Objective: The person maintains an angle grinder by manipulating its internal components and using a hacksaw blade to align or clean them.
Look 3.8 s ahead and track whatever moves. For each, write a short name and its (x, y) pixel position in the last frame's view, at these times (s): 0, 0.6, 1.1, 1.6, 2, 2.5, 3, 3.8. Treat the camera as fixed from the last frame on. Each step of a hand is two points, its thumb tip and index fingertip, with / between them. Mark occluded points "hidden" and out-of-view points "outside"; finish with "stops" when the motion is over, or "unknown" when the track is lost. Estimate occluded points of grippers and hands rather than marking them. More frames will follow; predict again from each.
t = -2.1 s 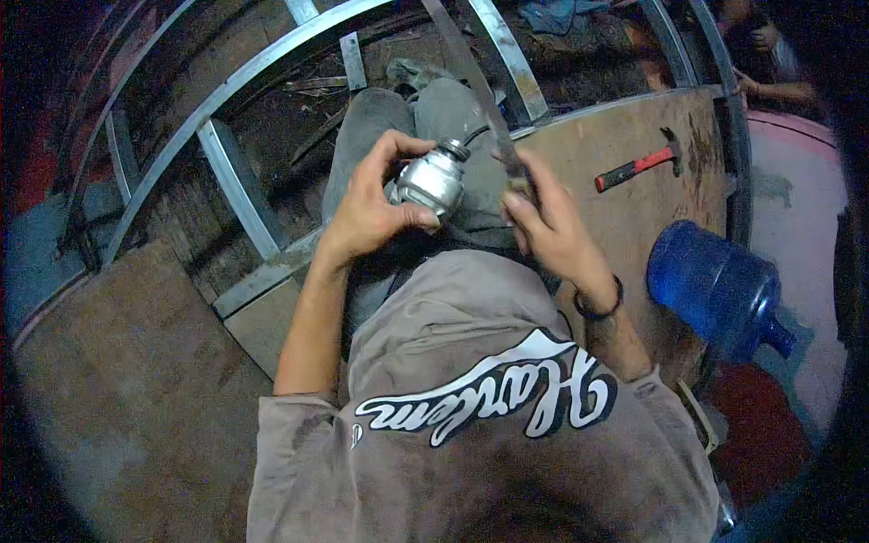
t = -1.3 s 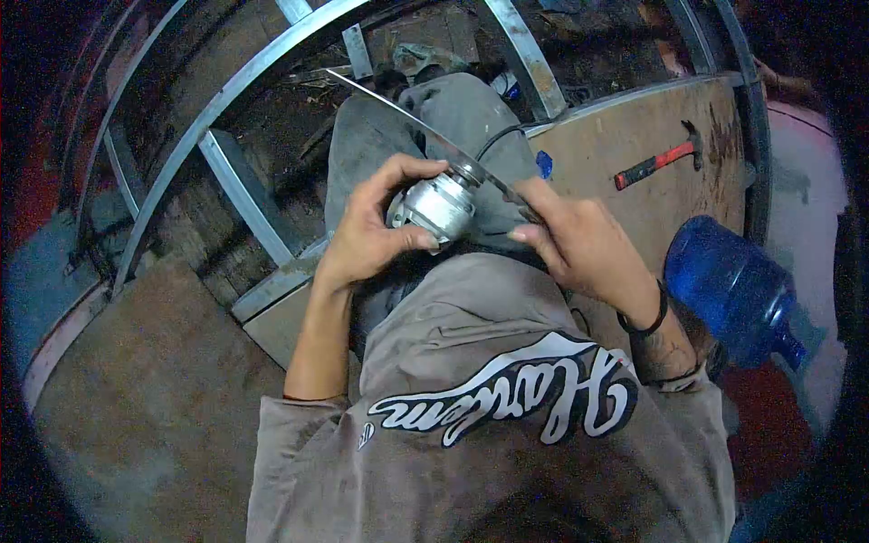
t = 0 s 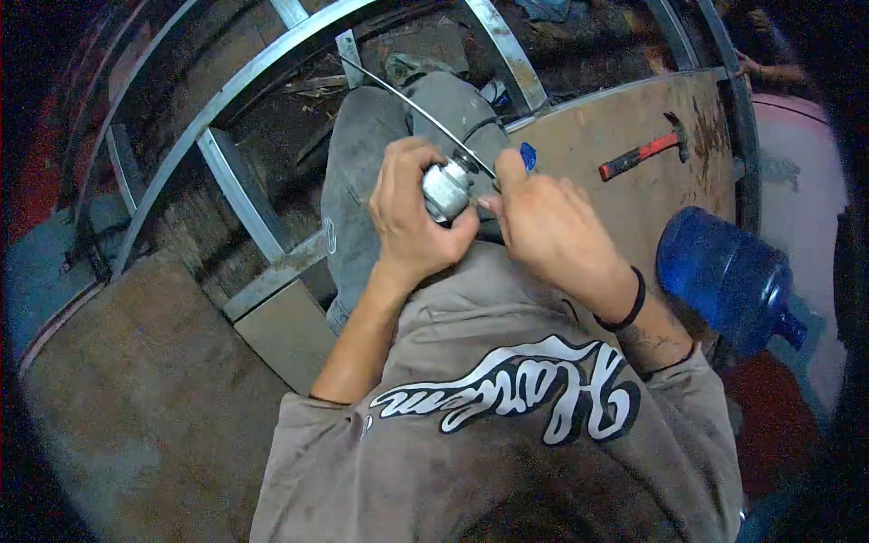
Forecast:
angle grinder with silver head: (445, 191) (451, 186) (420, 177) (445, 177) (461, 181) (424, 171) (443, 164) (432, 154)
long saw blade with handle: (432, 121) (467, 145) (494, 185) (468, 139) (464, 123) (504, 188) (480, 142) (457, 119)
left hand: (466, 196)/(441, 162) (466, 188)/(444, 158) (443, 180)/(417, 147) (463, 180)/(440, 149) (475, 187)/(453, 157) (443, 177)/(417, 147) (461, 170)/(437, 137) (455, 162)/(429, 128)
right hand: (496, 198)/(513, 180) (541, 245)/(547, 223) (557, 275)/(564, 252) (537, 243)/(543, 218) (518, 216)/(523, 188) (553, 285)/(565, 268) (526, 229)/(534, 213) (508, 207)/(513, 184)

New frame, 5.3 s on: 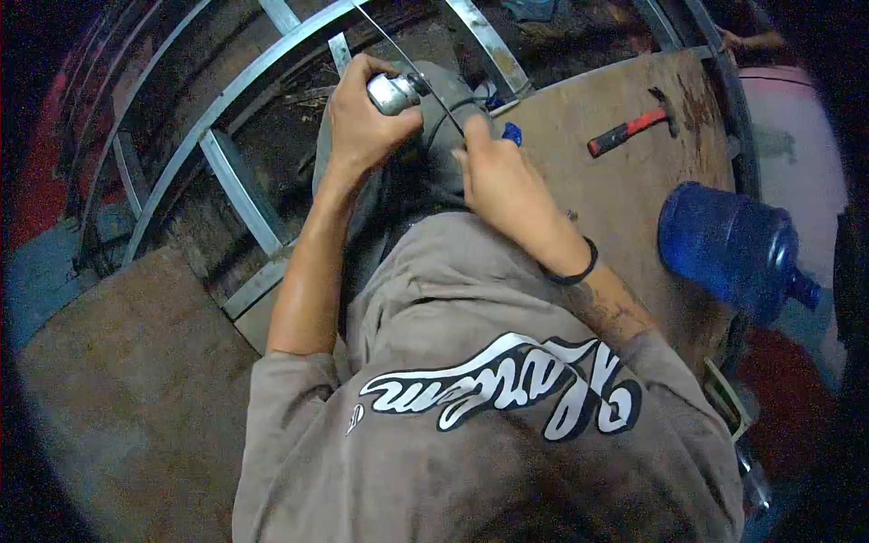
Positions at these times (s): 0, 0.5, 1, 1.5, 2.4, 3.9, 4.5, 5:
angle grinder with silver head: (395, 98) (384, 116) (388, 113) stops
long saw blade with handle: (421, 75) (397, 73) (415, 86) (414, 85) (378, 38) (372, 34) (394, 73) (374, 40)
left hand: (412, 104)/(391, 73) (390, 77)/(370, 70) (362, 50)/(355, 60) (368, 49)/(364, 53) (370, 38)/(363, 46) (369, 38)/(364, 52) (365, 41)/(362, 55) (371, 43)/(364, 59)
right hand: (456, 151)/(472, 133) (439, 153)/(461, 136) (465, 158)/(473, 144) (457, 157)/(465, 148) (409, 96)/(414, 93) (395, 77)/(401, 73) (420, 139)/(428, 121) (399, 95)/(407, 96)

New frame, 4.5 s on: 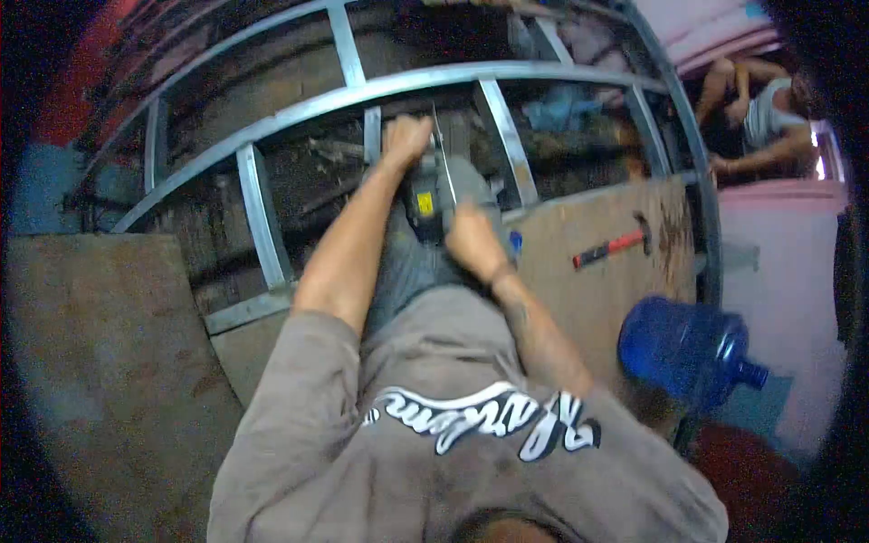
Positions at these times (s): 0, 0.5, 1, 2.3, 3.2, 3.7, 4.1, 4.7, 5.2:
angle grinder with silver head: (422, 185) (425, 187) (415, 186) (421, 189) (432, 185) (440, 194) (442, 192) (443, 192) (434, 180)
long saw blade with handle: (445, 160) (439, 126) (440, 166) (438, 140) (489, 133) (471, 136) (469, 135) (472, 134) (476, 133)
left hand: (426, 122)/(415, 132) (432, 126)/(418, 137) (415, 117)/(401, 126) (425, 129)/(412, 135) (428, 138)/(425, 138) (431, 159)/(429, 163) (434, 158)/(432, 162) (434, 158)/(432, 162) (428, 141)/(426, 147)
right hand: (452, 224)/(460, 210) (445, 181)/(449, 183) (447, 211)/(452, 202) (442, 188)/(449, 186) (468, 182)/(473, 178) (450, 190)/(453, 167) (450, 190)/(454, 164) (451, 188)/(453, 167) (477, 200)/(486, 178)

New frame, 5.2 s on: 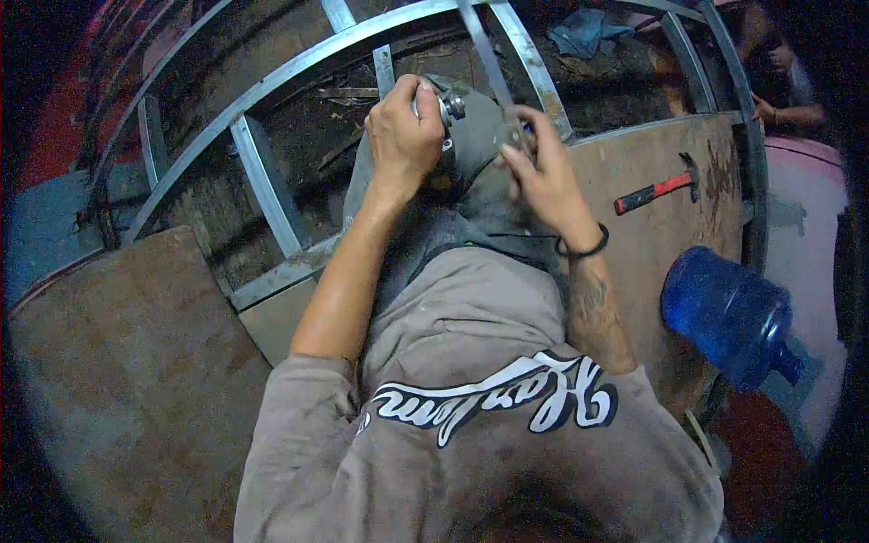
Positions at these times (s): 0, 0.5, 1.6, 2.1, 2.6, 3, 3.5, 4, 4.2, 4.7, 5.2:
angle grinder with silver head: (444, 133) (436, 148) (431, 131) (458, 127) (463, 124) (447, 130) (452, 124) (446, 126) stops
long saw blade with handle: (492, 68) (465, 98) (460, 111) (467, 112) (475, 113) (481, 113) (474, 81) (465, 58) (473, 87) (467, 62) (480, 104)
left hand: (428, 86)/(428, 92) (423, 59)/(421, 70) (420, 56)/(416, 65) (457, 61)/(447, 60) (479, 54)/(468, 63) (434, 52)/(427, 63) (446, 50)/(436, 61) (440, 50)/(427, 60) stops
right hand: (501, 154)/(511, 123) (490, 165)/(506, 147) (477, 173)/(488, 160) (500, 119)/(503, 120) (515, 157)/(523, 141) (494, 169)/(502, 151) (488, 146)/(493, 126) (478, 130)/(484, 116) (481, 147)/(488, 127) (482, 129)/(483, 107) (493, 163)/(495, 147)

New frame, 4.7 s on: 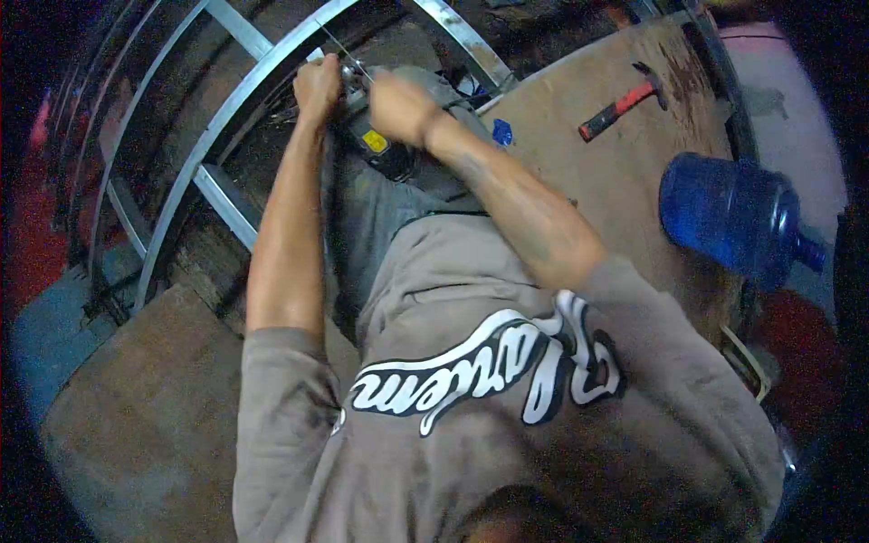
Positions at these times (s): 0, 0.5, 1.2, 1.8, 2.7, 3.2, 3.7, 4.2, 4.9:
angle grinder with silver head: (365, 125) (364, 123) (367, 123) (367, 126) (355, 132) (358, 132) (359, 135) (339, 148) (331, 126)
long saw blade with handle: (350, 58) (377, 93) (375, 87) (382, 103) (345, 89) (365, 101) (353, 96) (401, 67) (338, 50)
left hand: (332, 57)/(329, 68) (334, 57)/(327, 68) (334, 56)/(328, 66) (327, 53)/(324, 65) (317, 71)/(318, 78) (331, 71)/(327, 76) (328, 75)/(326, 79) (306, 101)/(313, 104) (302, 92)/(308, 96)
right hand: (389, 116)/(384, 94) (409, 145)/(409, 129) (412, 145)/(408, 121) (415, 150)/(410, 120) (383, 146)/(381, 126) (392, 156)/(389, 135) (390, 151)/(390, 127) (410, 129)/(417, 113) (343, 114)/(338, 85)

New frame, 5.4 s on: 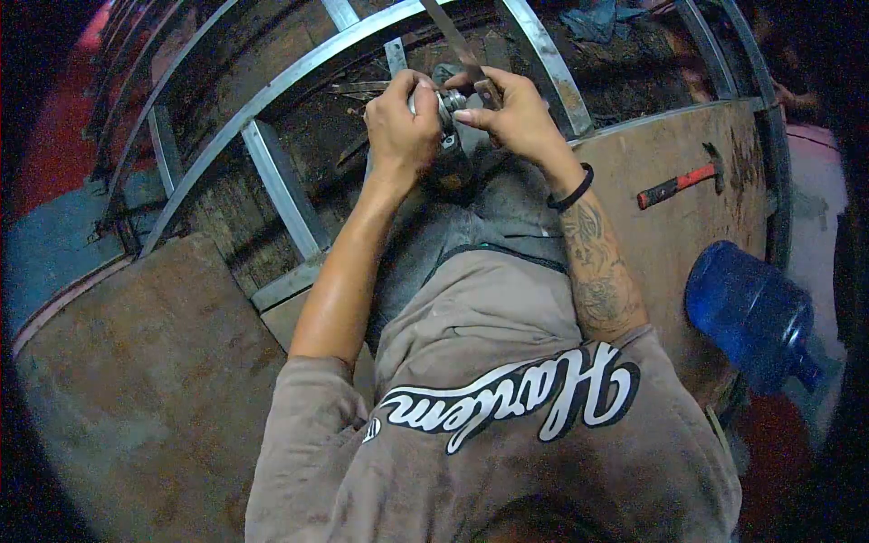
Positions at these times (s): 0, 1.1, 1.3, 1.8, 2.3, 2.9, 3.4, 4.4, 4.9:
long saw blade with handle: (456, 45) (464, 99) (451, 77) (476, 110) (442, 55) (460, 97) (474, 98) (498, 137) (450, 52)
left hand: (425, 82)/(427, 88) (425, 58)/(421, 65) (427, 55)/(421, 64) (431, 56)/(427, 65) (434, 59)/(428, 71) (430, 60)/(426, 69) (440, 57)/(434, 67) (445, 65)/(438, 72) (443, 67)/(437, 77)
right hand: (458, 111)/(454, 84) (498, 177)/(492, 127) (484, 163)/(478, 117) (506, 181)/(497, 130) (478, 130)/(470, 86) (498, 166)/(487, 123) (491, 146)/(481, 104) (523, 197)/(513, 150) (477, 128)/(472, 82)

